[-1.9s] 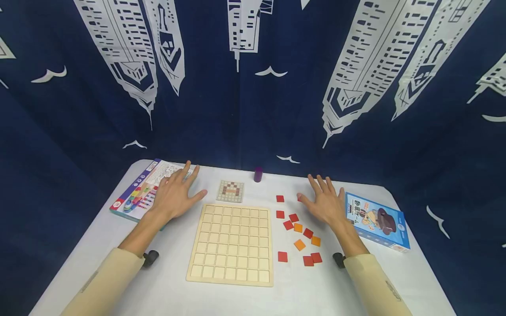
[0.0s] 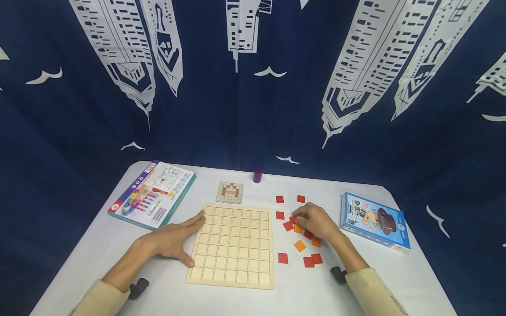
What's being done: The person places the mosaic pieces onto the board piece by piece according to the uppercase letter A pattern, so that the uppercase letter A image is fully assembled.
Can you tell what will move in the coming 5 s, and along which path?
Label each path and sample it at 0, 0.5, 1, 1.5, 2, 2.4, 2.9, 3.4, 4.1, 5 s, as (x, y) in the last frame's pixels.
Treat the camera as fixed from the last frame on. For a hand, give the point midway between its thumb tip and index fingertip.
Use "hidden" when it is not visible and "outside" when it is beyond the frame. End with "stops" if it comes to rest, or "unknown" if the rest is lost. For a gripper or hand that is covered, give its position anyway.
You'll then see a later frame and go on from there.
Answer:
red square tile: (293, 219) (293, 218) (293, 218) (292, 219) (290, 218) (281, 216) (268, 214) (256, 211) (241, 213) (237, 213)
right hand: (298, 219) (300, 220) (301, 219) (299, 218) (296, 218) (286, 215) (273, 212) (262, 210) (248, 211) (245, 211)

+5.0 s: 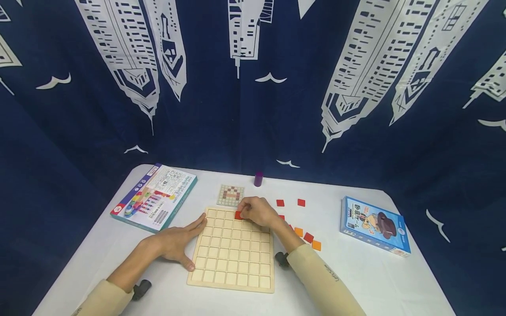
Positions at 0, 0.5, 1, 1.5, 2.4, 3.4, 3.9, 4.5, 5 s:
right hand: (246, 214) (245, 215) (245, 215) (245, 215) (245, 216) (279, 197) (286, 200) stops

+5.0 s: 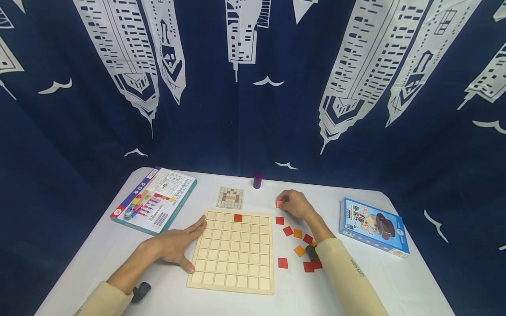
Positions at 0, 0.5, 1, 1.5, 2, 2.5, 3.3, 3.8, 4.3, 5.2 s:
red square tile: (279, 204) (280, 204) (278, 206) (268, 207) (249, 215) (234, 220) (228, 225) stops
right hand: (285, 204) (286, 204) (283, 205) (274, 206) (256, 213) (240, 218) (234, 224) stops

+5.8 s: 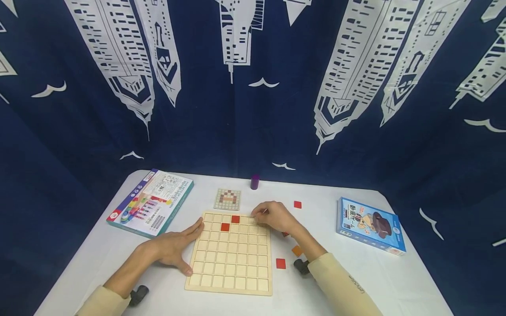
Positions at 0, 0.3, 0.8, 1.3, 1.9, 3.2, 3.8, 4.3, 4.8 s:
red square tile: (297, 205) (297, 205) (297, 205) (297, 204) (297, 204) (296, 206) (288, 206) (275, 212) (259, 220)
right hand: (260, 217) (279, 209) (301, 202) (303, 204) (303, 204) (303, 206) (294, 205) (281, 210) (265, 218)

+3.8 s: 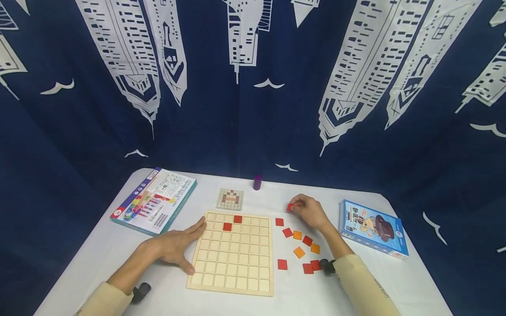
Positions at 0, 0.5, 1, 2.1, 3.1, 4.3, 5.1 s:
red square tile: (291, 207) (278, 213) (262, 221) (247, 227) stops
right hand: (297, 206) (284, 211) (268, 219) (253, 226) stops

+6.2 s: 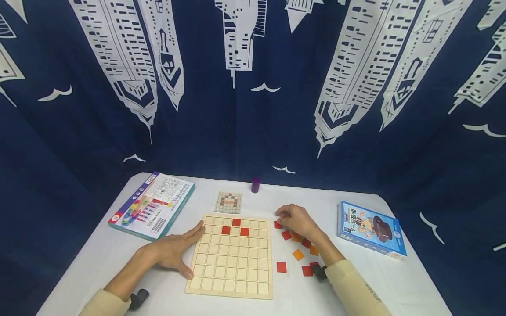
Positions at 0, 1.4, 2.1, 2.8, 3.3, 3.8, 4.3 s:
red square tile: (277, 225) (278, 224) (278, 224) (277, 224) (273, 225) (272, 223) (260, 225)
right hand: (282, 218) (282, 225) (282, 226) (281, 226) (279, 225) (276, 223) (264, 224)

